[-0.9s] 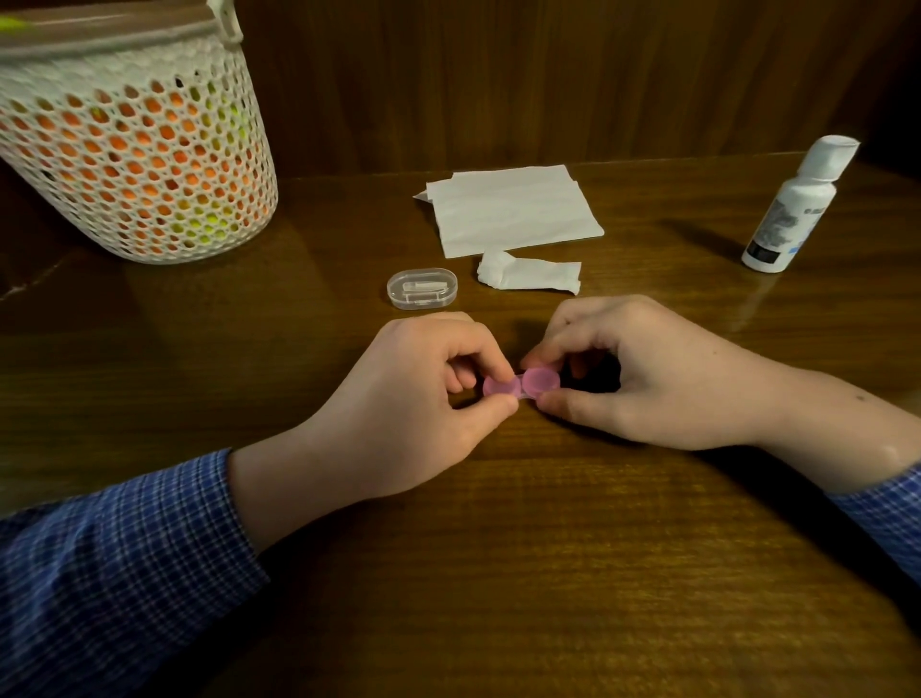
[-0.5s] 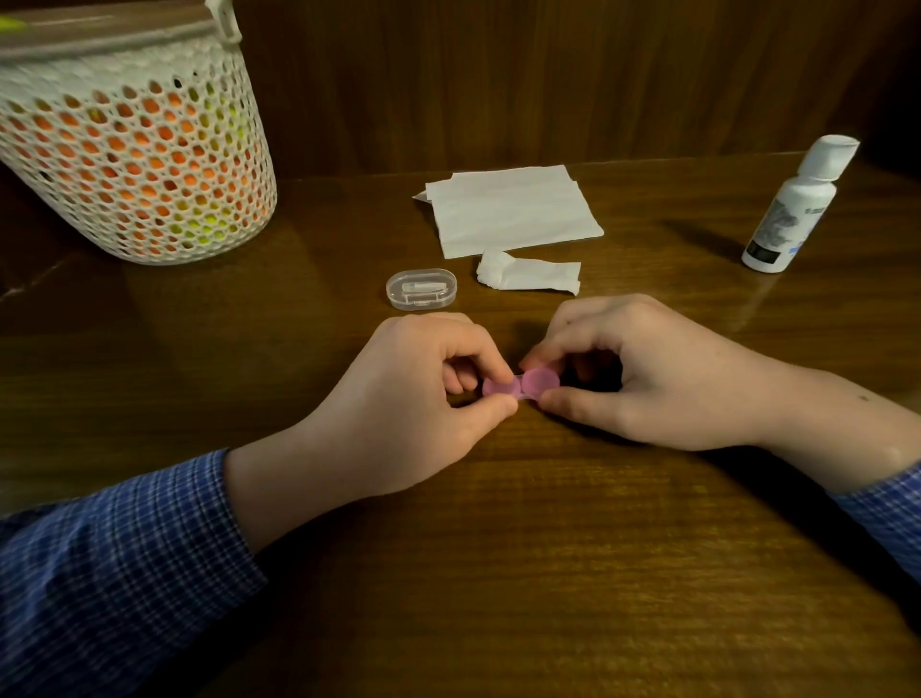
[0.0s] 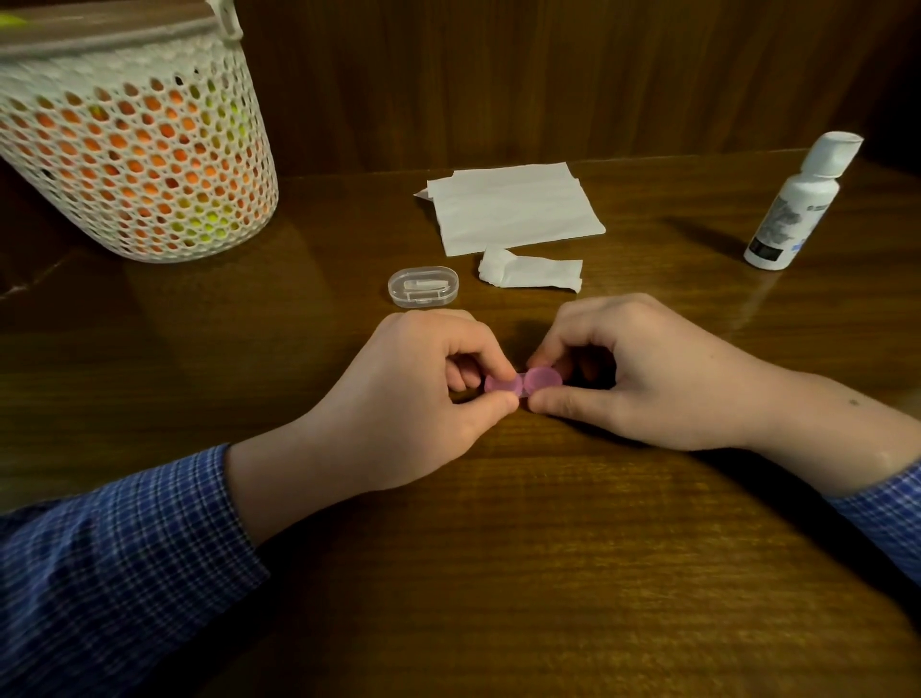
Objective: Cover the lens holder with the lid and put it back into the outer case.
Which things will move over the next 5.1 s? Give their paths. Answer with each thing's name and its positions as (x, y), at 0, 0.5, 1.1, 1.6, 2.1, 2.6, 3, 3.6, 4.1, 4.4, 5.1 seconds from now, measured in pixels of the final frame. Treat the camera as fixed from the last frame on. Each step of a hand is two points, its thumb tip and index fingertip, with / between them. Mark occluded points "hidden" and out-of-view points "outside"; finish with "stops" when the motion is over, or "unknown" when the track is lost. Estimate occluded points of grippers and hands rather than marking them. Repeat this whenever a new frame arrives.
pink contact lens holder: (522, 383) (522, 382) (521, 383) (518, 387) (518, 397) (516, 397) (516, 397) (516, 397) (516, 397) (513, 403) (491, 349)
clear plastic outer case: (423, 286) (423, 286) (423, 286) (423, 286) (423, 286) (420, 290) (438, 304) (442, 322) (461, 324) (467, 326) (486, 336)
small crumpled white tissue: (530, 271) (530, 271) (530, 271) (530, 271) (530, 271) hidden hidden hidden (511, 255) (520, 260) (520, 260)
left hand: (514, 397)/(522, 379) (516, 397)/(521, 382) (513, 397)/(520, 380) (514, 396)/(521, 378) (500, 391)/(501, 376) (414, 304)/(422, 277) (432, 312)/(424, 271) (432, 343)/(421, 257) (451, 350)/(432, 275) (459, 359)/(435, 259) (474, 368)/(454, 264)
right hand: (531, 402)/(519, 384) (524, 404)/(521, 384) (528, 401)/(504, 383) (515, 396)/(518, 383) (517, 358)/(506, 332) (417, 303)/(414, 283) (425, 312)/(417, 308) (444, 297)/(434, 291) (496, 251)/(498, 234) (530, 436)/(521, 409) (510, 354)/(483, 340)

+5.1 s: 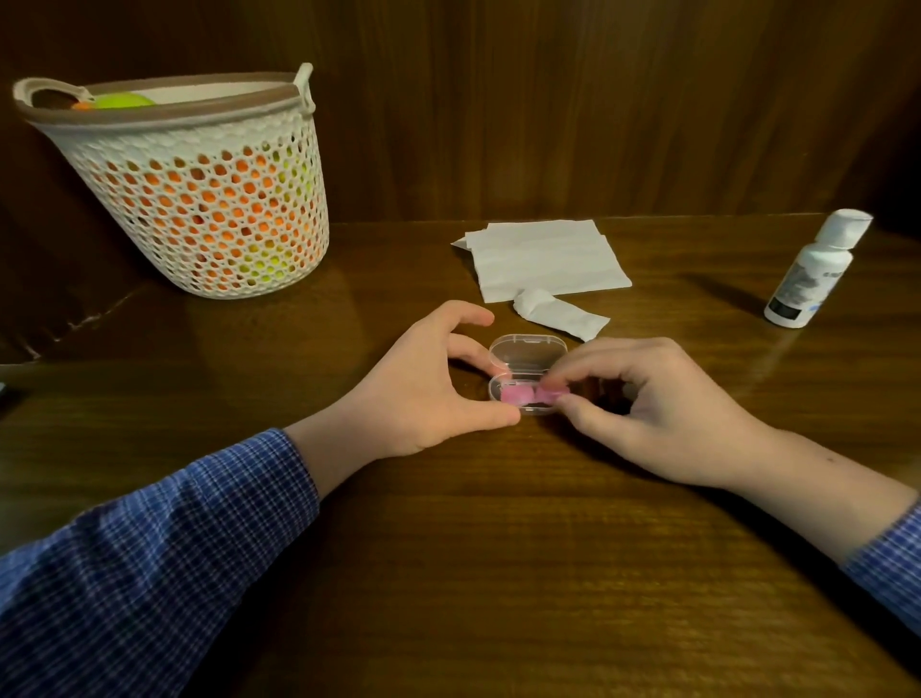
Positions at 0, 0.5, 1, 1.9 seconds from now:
left hand: (516, 409)/(499, 313) (519, 416)/(516, 339) (524, 402)/(534, 385) (534, 374)/(533, 360)
right hand: (556, 399)/(528, 385) (558, 392)/(538, 387) (557, 394)/(535, 389) (585, 379)/(570, 365)

